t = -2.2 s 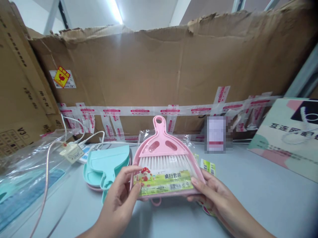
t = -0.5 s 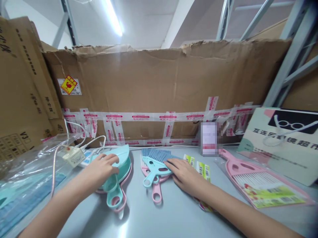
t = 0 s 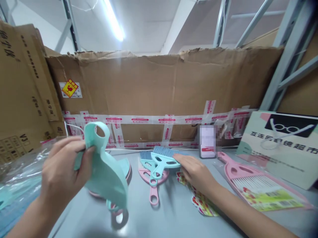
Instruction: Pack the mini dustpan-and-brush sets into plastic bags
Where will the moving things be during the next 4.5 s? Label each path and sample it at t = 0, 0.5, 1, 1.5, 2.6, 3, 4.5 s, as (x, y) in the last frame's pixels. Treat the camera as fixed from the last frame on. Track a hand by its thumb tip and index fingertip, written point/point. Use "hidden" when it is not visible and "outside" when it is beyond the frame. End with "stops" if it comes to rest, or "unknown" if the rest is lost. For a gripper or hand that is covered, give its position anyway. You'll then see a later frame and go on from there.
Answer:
teal dustpan: (105, 173) (166, 203) (134, 211) (158, 207) (161, 209) (169, 219) (171, 229)
teal brush with blue bristles: (164, 159) (186, 148) (170, 191) (159, 199) (159, 201) (165, 212) (165, 226)
left hand: (91, 150)/(93, 149) (151, 172)/(156, 168) (146, 168)/(147, 164) (147, 169)/(149, 165) (151, 180)/(153, 172) (157, 189)/(160, 183) (164, 185)/(158, 199)
right hand: (185, 164)/(172, 159) (202, 152)/(194, 144) (186, 176)/(174, 169) (172, 191)/(170, 187) (166, 192)/(161, 176) (167, 185)/(158, 186) (162, 192)/(166, 203)

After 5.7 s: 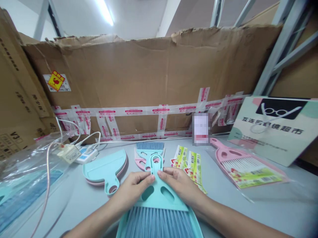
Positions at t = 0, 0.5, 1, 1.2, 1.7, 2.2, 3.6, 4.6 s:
teal dustpan: (158, 206) (158, 197) (160, 185) (154, 180) (152, 178) (149, 167) (177, 147) (179, 162)
teal brush with blue bristles: (157, 202) (157, 192) (158, 180) (153, 175) (150, 169) (144, 161) (173, 141) (172, 158)
green printed label card: (194, 166) (195, 167) (214, 143) (174, 168) (156, 182) (149, 167) (181, 146) (182, 155)
left hand: (159, 177)/(159, 186) (153, 172)/(153, 182) (153, 172)/(151, 171) (146, 164)/(148, 166) (153, 176)/(145, 165) (144, 164)/(139, 160) (129, 170)/(136, 163) (130, 165)/(130, 159)
right hand: (157, 175)/(153, 180) (192, 159)/(194, 150) (214, 128)/(210, 133) (172, 162)/(178, 161) (163, 167)/(170, 165) (170, 162)/(171, 155) (182, 146)/(183, 138) (182, 150)/(178, 145)

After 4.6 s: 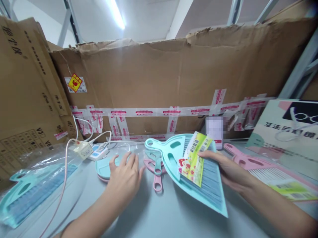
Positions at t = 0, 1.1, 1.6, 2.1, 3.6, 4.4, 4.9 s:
teal dustpan: (191, 167) (171, 173) (170, 169) (168, 169) (169, 151) stops
teal brush with blue bristles: (184, 161) (167, 166) (166, 162) (165, 162) (167, 145) stops
green printed label card: (195, 159) (177, 171) (173, 169) (169, 172) (170, 150) (172, 151) (172, 152)
clear plastic bag: (127, 152) (158, 155) (165, 158) (163, 160) (168, 156) (170, 153) (168, 151)
left hand: (141, 165)/(140, 159) (156, 190)/(171, 177) (161, 172)/(153, 159) (160, 173)/(152, 159) (161, 190)/(154, 154) (159, 185)/(159, 163) (148, 167)/(152, 158)
right hand: (195, 154)/(190, 148) (180, 168)/(177, 160) (181, 168)/(179, 157) unknown

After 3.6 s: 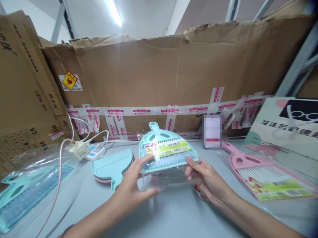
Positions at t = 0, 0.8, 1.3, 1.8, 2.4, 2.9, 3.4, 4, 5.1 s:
teal dustpan: (166, 151) (167, 150) (166, 149) (165, 149) (204, 136) (239, 158) (265, 175) stops
teal brush with blue bristles: (164, 145) (165, 144) (165, 143) (164, 143) (202, 130) (234, 151) (259, 167) stops
green printed label card: (167, 149) (170, 151) (169, 152) (168, 156) (211, 138) (245, 159) (271, 175) stops
clear plastic bag: (165, 155) (167, 152) (166, 150) (164, 150) (204, 137) (240, 162) (267, 179) stops
teal dustpan: (112, 165) (112, 165) (112, 165) (112, 165) (112, 165) (112, 165) (122, 162) (110, 170) (153, 202)
teal brush with blue bristles: (157, 153) (157, 153) (157, 153) (157, 153) (157, 153) (157, 153) (157, 153) (157, 153) (177, 133)
left hand: (158, 190)/(151, 154) (156, 186)/(157, 163) (145, 168)/(149, 158) (140, 165)/(136, 150) (150, 179)/(147, 155) (144, 171)/(147, 156) (114, 167)/(125, 166) (120, 156)/(123, 161) (147, 169)/(146, 164)

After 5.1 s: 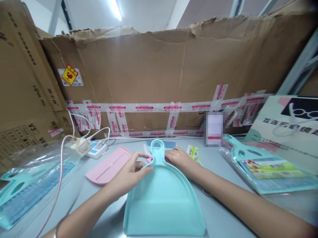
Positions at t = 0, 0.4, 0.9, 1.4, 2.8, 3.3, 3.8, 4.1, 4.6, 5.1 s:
teal dustpan: (163, 197) (162, 193) (167, 193) (174, 199) (173, 207) (172, 204) (176, 198) (176, 197) (174, 196) (162, 176)
teal brush with blue bristles: (183, 129) (192, 120) (167, 177) (168, 188) (170, 199) (169, 195) (173, 189) (173, 188) (171, 186) (160, 165)
left hand: (152, 165)/(150, 160) (150, 161)/(154, 157) (153, 160)/(157, 156) (161, 172)/(164, 166) (158, 174)/(153, 188) (159, 170)/(159, 178) (160, 176)/(162, 165) (161, 174)/(161, 165) (160, 172)/(162, 166) (148, 156)/(153, 153)

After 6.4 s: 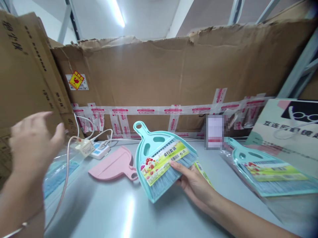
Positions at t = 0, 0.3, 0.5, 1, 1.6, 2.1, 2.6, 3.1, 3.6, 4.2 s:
teal dustpan: (164, 161) (165, 160) (169, 154) (179, 156) (170, 174) (168, 171) (170, 162) (165, 162) (165, 163) (166, 166)
teal brush with blue bristles: (161, 153) (162, 152) (166, 147) (175, 149) (164, 168) (164, 163) (167, 155) (163, 154) (163, 156) (165, 158)
green printed label card: (165, 161) (170, 163) (177, 157) (183, 151) (170, 172) (171, 168) (176, 160) (172, 161) stops
clear plastic bag: hidden (33, 156) (60, 132) (122, 144) (134, 145) (152, 144) (159, 143) (159, 144) (161, 152) (164, 159)
left hand: (70, 125)/(62, 117) (69, 147)/(61, 157) (55, 129)/(50, 132) (119, 147)/(123, 149) (132, 150)/(132, 152) (148, 164)/(156, 165) unknown
right hand: (170, 160)/(168, 149) (172, 160)/(171, 148) (175, 155)/(174, 144) (187, 152)/(184, 144) (175, 168)/(172, 162) (174, 166)/(170, 159) (178, 163)/(176, 153) (181, 155)/(177, 151) (179, 155)/(174, 158) (180, 155)/(174, 157)

